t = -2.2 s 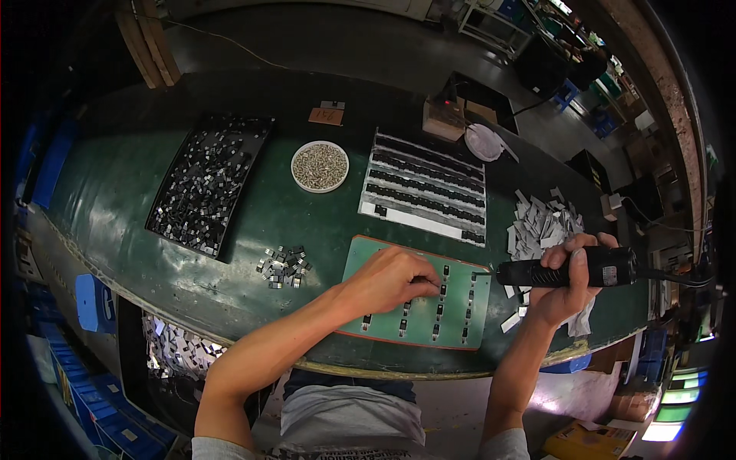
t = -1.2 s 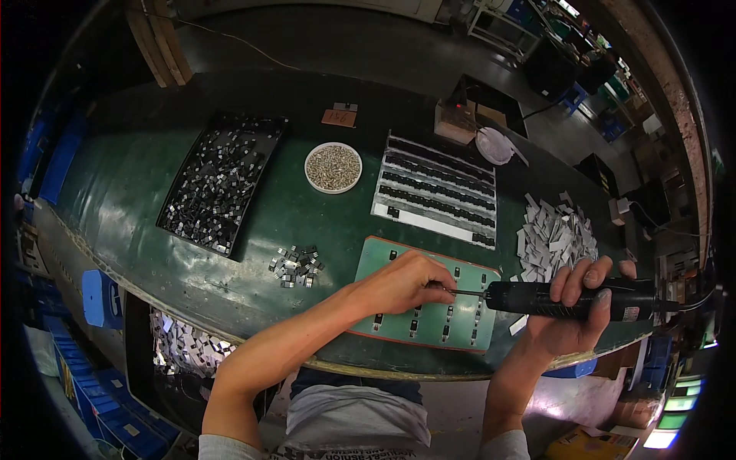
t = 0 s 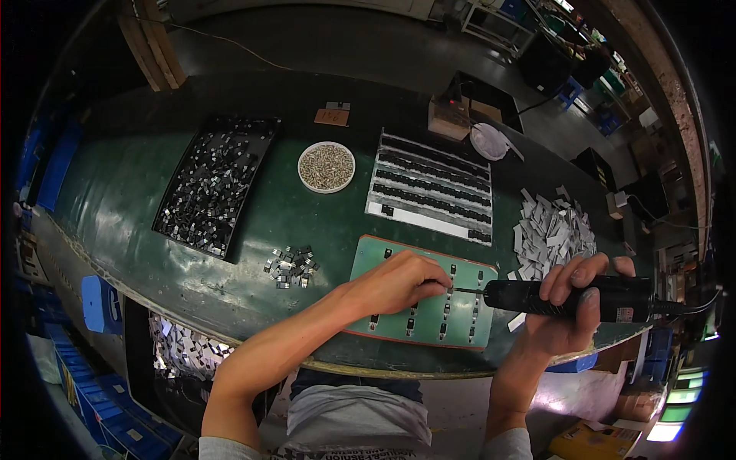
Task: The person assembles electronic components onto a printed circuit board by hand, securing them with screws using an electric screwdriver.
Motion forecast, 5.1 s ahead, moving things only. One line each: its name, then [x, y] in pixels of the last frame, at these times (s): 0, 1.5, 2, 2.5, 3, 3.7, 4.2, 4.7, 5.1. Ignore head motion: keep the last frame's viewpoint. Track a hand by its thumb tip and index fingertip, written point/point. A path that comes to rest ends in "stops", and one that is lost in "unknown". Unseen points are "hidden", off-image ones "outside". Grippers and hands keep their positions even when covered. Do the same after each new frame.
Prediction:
black electric screwdriver: [566, 298] [564, 262] [565, 293] [553, 297] [543, 320] [559, 319] [560, 312] [570, 290] [568, 280]
left hand: [441, 293]/[449, 282] [436, 282]/[437, 273] [439, 293]/[440, 282] [441, 283]/[445, 270] [439, 292]/[441, 279] [439, 299]/[460, 286] [439, 306]/[459, 289] [330, 176]/[327, 151] [330, 173]/[331, 164]
right hand: [591, 293]/[623, 250] [566, 243]/[592, 217] [595, 289]/[618, 244] [558, 288]/[589, 248] [534, 317]/[576, 275] [574, 315]/[606, 276] [588, 312]/[616, 270] [571, 275]/[603, 247] [565, 263]/[596, 236]

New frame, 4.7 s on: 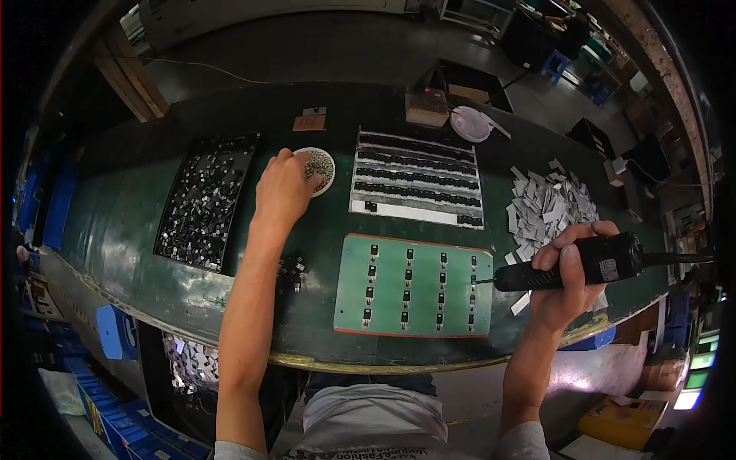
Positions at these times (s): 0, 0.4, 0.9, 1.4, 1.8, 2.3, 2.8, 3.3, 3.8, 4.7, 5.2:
black electric screwdriver: [567, 266] [563, 257] [554, 252] [577, 280] [570, 300] [566, 302] [570, 291] [564, 279] [553, 280] [569, 319] [564, 310]
left hand: [315, 180]/[309, 157] [316, 177]/[315, 169] [310, 168]/[312, 163] [332, 177]/[333, 159] [441, 281]/[465, 252] [441, 293]/[465, 256] [449, 288]/[461, 272] [450, 292]/[465, 277] [448, 304]/[466, 288] [455, 320]/[474, 292] [441, 265]/[446, 238]
right hand: [565, 250]/[597, 216] [557, 238]/[588, 205] [527, 241]/[561, 215] [589, 272]/[622, 237] [603, 302]/[633, 255] [590, 305]/[623, 260] [569, 279]/[607, 244] [553, 266]/[589, 234] [525, 270]/[560, 251] [586, 317]/[618, 274] [562, 302]/[598, 265]

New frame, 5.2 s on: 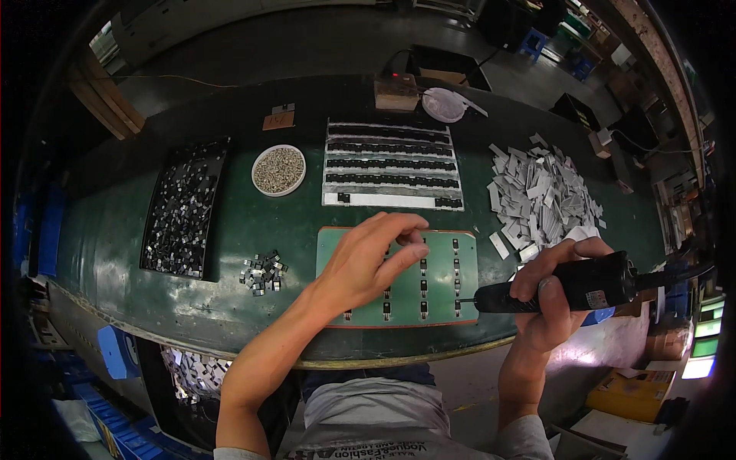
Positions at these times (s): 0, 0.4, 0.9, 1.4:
black electric screwdriver: [554, 289] [546, 296] [571, 244] [542, 161]
left hand: [418, 251]/[421, 223] [386, 216]/[389, 196] [390, 314]/[409, 224] [391, 316]/[431, 237]
right hand: [549, 281]/[586, 238] [516, 290]/[563, 256] [566, 232]/[596, 198] [469, 270]/[487, 268]

